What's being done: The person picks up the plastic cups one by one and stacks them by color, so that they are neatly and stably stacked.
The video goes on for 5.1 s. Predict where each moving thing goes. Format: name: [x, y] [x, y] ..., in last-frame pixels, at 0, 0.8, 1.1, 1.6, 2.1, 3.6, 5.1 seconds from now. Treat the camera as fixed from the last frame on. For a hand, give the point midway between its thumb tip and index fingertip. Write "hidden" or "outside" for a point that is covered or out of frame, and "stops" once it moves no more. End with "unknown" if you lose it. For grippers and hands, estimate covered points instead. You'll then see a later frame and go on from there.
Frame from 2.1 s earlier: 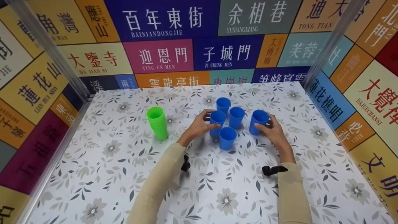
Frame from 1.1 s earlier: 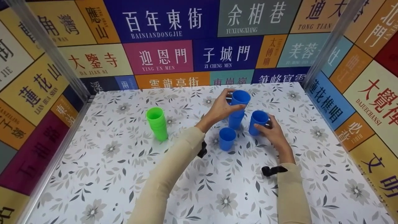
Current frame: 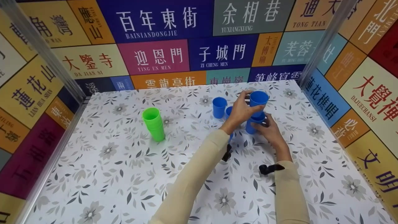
blue plastic cup: [257, 103] [256, 116] [256, 116] [256, 116] [256, 116] [256, 116] hidden
blue plastic cup: [224, 138] [224, 138] [224, 138] [224, 138] [223, 137] [243, 105] [258, 113]
left hand: [262, 95] [247, 103] [237, 110] [230, 122] [229, 131] [249, 97] [263, 98]

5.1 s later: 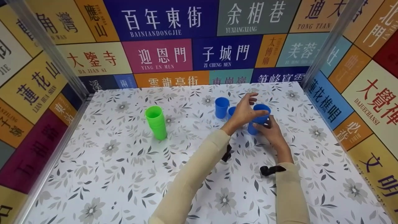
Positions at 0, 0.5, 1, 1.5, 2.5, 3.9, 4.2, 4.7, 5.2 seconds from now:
blue plastic cup: [221, 108] [221, 108] [221, 108] [221, 108] [221, 107] [231, 91] [241, 91] [259, 95] [269, 101]
left hand: [266, 99] [248, 89] [227, 87] [223, 97] [226, 100] [235, 83] [246, 83] [264, 87] [276, 93]

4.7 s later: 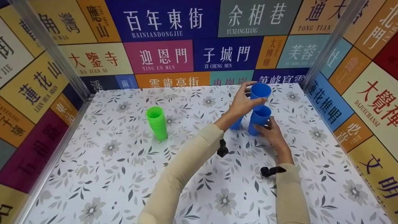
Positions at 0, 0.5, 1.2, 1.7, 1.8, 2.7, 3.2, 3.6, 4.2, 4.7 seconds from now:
blue plastic cup: [259, 96] [270, 102] [262, 112] stops
blue plastic cup: [236, 122] [236, 122] [236, 122] [236, 122] [236, 122] [235, 118] [236, 118] [236, 114] [241, 101] [250, 94]
left hand: [264, 88] [277, 94] [258, 90] [244, 94] [243, 97] [240, 109] [241, 110] [242, 106] [246, 92] [255, 85]

